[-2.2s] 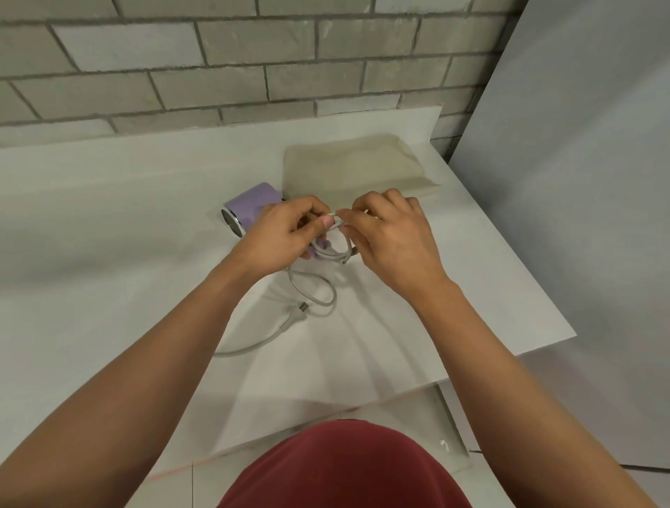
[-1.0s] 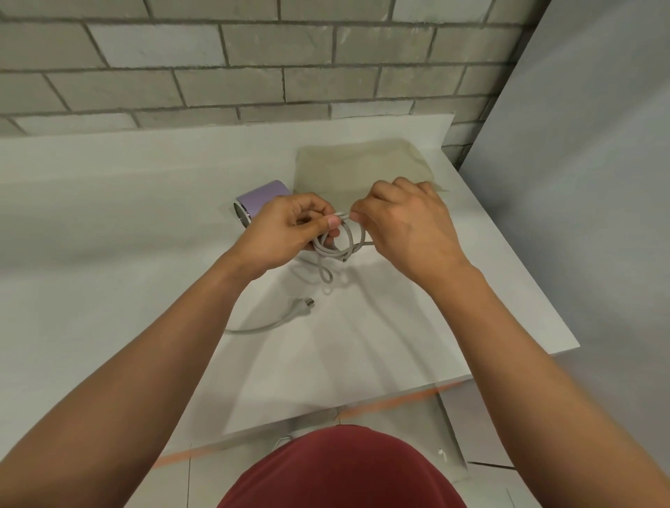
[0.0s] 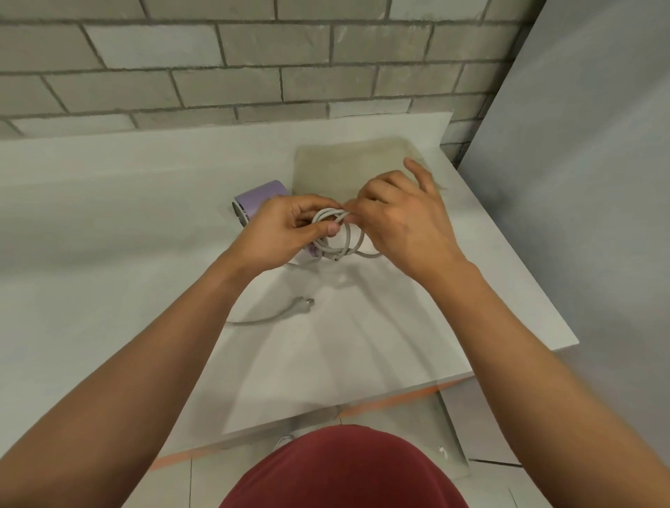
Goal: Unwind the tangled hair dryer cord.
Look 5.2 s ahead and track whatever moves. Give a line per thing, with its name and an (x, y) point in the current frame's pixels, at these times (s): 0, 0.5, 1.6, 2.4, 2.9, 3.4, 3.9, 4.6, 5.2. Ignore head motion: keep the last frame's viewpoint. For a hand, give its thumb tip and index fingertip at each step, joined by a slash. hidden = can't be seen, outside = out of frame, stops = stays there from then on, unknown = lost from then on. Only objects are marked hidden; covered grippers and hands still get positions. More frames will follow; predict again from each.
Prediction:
grey hair dryer cord: (339, 237) (345, 240) (338, 248) (335, 252) (341, 243) (338, 252) (344, 262) (362, 273) (367, 299)
left hand: (335, 226)/(342, 212) (348, 229)/(353, 220) (342, 234)/(349, 226) (333, 241)/(343, 230) (331, 240)/(338, 221) (334, 241)/(343, 235) (330, 251)/(338, 237) (321, 254)/(327, 239) (310, 255)/(323, 244)
right hand: (357, 212)/(355, 207) (406, 172)/(404, 163) (348, 222)/(339, 207) (345, 230)/(335, 213) (398, 157)/(398, 151) (343, 226)/(329, 207) (375, 201)/(366, 164) (440, 164)/(435, 160) (458, 235)/(456, 237)

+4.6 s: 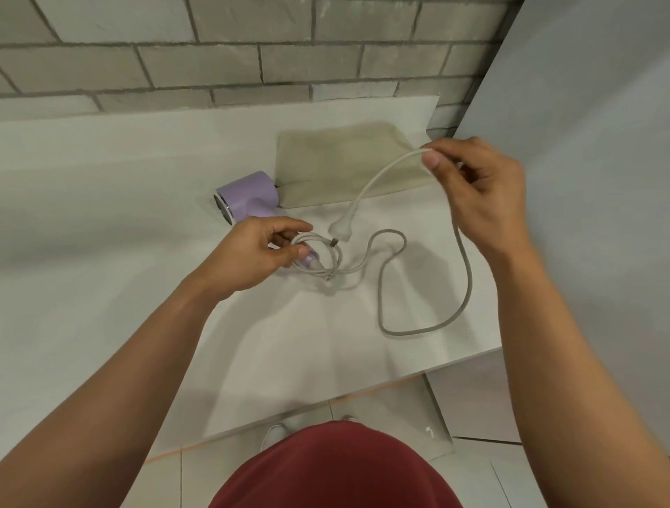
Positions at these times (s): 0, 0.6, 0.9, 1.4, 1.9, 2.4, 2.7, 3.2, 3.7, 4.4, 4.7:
grey hair dryer cord: (351, 267) (356, 292) (343, 282) (337, 266) (330, 242) (321, 224) (302, 231) (308, 260) (316, 280) (306, 271) (310, 270)
purple hair dryer: (249, 199) (249, 199) (257, 198) (258, 197) (253, 203) (245, 199) (239, 200) (235, 191) (234, 200) (215, 191) (215, 191)
left hand: (307, 248)/(314, 232) (296, 249)/(310, 237) (268, 243)/(285, 235) (261, 222)/(261, 198) (224, 201)/(232, 185) (191, 192)/(201, 174) (152, 189)/(161, 171) (265, 213)/(280, 201) (293, 232)/(282, 256) (275, 204)/(279, 214) (306, 234)/(320, 236)
right hand: (431, 153)/(426, 148) (446, 224)/(444, 226) (434, 245)/(436, 217) (394, 268)/(381, 270) (402, 329)/(401, 315) (393, 284)/(398, 281) (394, 291)/(394, 281) (300, 250)/(289, 243) (310, 251)/(319, 252) (314, 262)/(327, 258) (315, 259)/(328, 255)

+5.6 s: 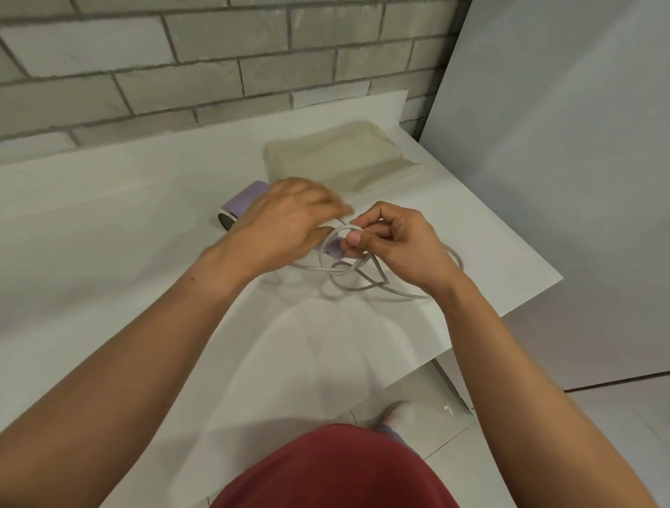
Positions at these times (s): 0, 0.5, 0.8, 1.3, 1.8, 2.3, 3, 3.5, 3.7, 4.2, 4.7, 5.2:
grey hair dryer cord: (351, 267) (342, 269) (341, 259) (345, 263) (342, 255) (332, 257) (345, 257) (347, 274) (350, 275) (349, 271) (345, 273) (341, 255)
left hand: (336, 226)/(342, 208) (283, 174)/(280, 184) (262, 197)/(264, 194) (340, 215)/(336, 217) (290, 145)/(288, 148) (283, 207)/(297, 170) (318, 185)/(314, 186) (279, 221)/(291, 196) (350, 232)/(350, 229) (295, 184)/(296, 200) (334, 225)/(333, 216) (324, 198)/(324, 202)
right hand: (354, 237)/(358, 236) (353, 236)/(346, 233) (350, 229)/(342, 221) (356, 231)/(349, 222) (351, 246)/(354, 233) (358, 228)/(354, 225) (361, 228)/(361, 220) (356, 239)/(353, 230) (352, 243)/(350, 233) (363, 234)/(361, 230) (350, 235)/(347, 231) (355, 223)/(354, 216)

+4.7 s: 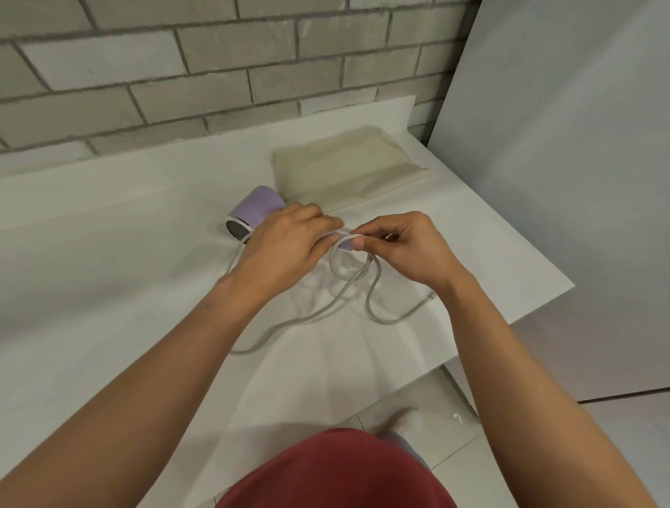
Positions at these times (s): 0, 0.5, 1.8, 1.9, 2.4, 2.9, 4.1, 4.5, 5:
grey hair dryer cord: (348, 279) (344, 261) (330, 276) (337, 276) (349, 277) (337, 284) (325, 303) (337, 308) (345, 290)
left hand: (337, 231)/(336, 222) (327, 205)/(327, 209) (249, 209)/(251, 168) (309, 235)/(323, 208) (334, 232)/(339, 233) (277, 223)/(291, 203) (239, 323)/(264, 306) (333, 317)/(322, 289) (349, 287)/(345, 275)
right hand: (353, 241)/(350, 237) (358, 229)/(357, 222) (350, 247)/(347, 249) (352, 249)/(347, 247) (367, 255)/(364, 257) (359, 257)/(352, 259) (388, 253)/(377, 247) (377, 264)/(368, 262) (381, 258)/(378, 237)

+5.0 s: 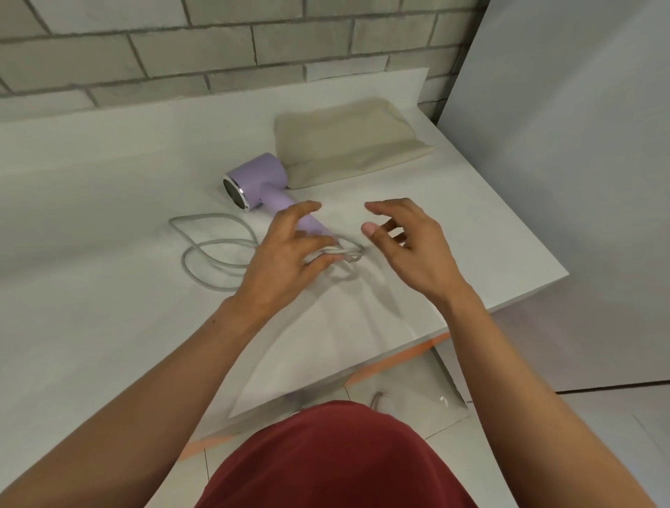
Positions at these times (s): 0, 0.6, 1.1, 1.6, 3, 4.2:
grey hair dryer cord: (330, 255) (330, 255) (333, 247) (341, 238) (339, 225) (335, 222)
purple hair dryer: (261, 184) (261, 184) (261, 184) (261, 178) (269, 161) (266, 143)
left hand: (333, 251)/(331, 240) (337, 214)/(332, 220) (323, 233)/(330, 233) (319, 218)/(327, 220) (314, 190)/(325, 196) (316, 190)/(326, 196)
right hand: (367, 224)/(366, 203) (341, 237)/(338, 219) (354, 217)/(349, 209) (364, 212)/(347, 179) (352, 195)/(347, 192) (323, 178)/(311, 176)

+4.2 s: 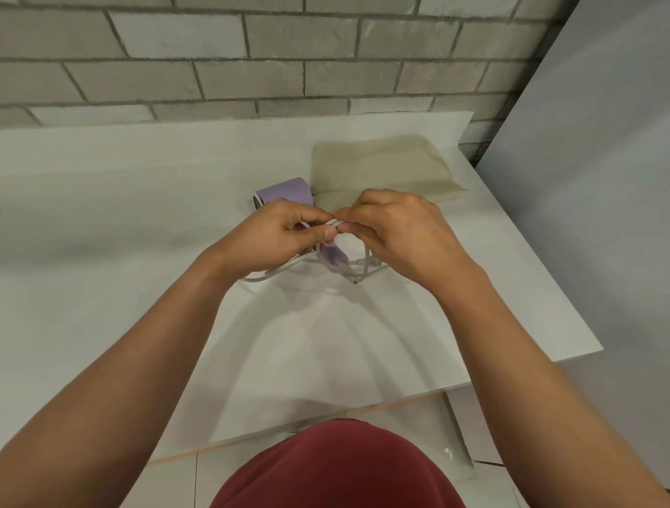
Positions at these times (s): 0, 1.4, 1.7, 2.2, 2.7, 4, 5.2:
grey hair dryer cord: (351, 264) (335, 259) (342, 260) (340, 272) (348, 270) (346, 268) (332, 276)
purple hair dryer: (286, 195) (274, 201) (272, 203) (272, 207) (277, 209) (275, 209) (275, 214)
left hand: (336, 229)/(346, 236) (314, 232)/(325, 240) (321, 238)/(327, 244) (323, 244)/(324, 257) (329, 252)/(334, 254) (323, 237)/(338, 238) (323, 266)/(325, 267)
right hand: (344, 220)/(334, 215) (358, 200)/(358, 202) (382, 191)/(382, 183) (344, 244)/(330, 223) (354, 232)/(352, 235) (354, 229)/(355, 232) (368, 209)/(367, 206)

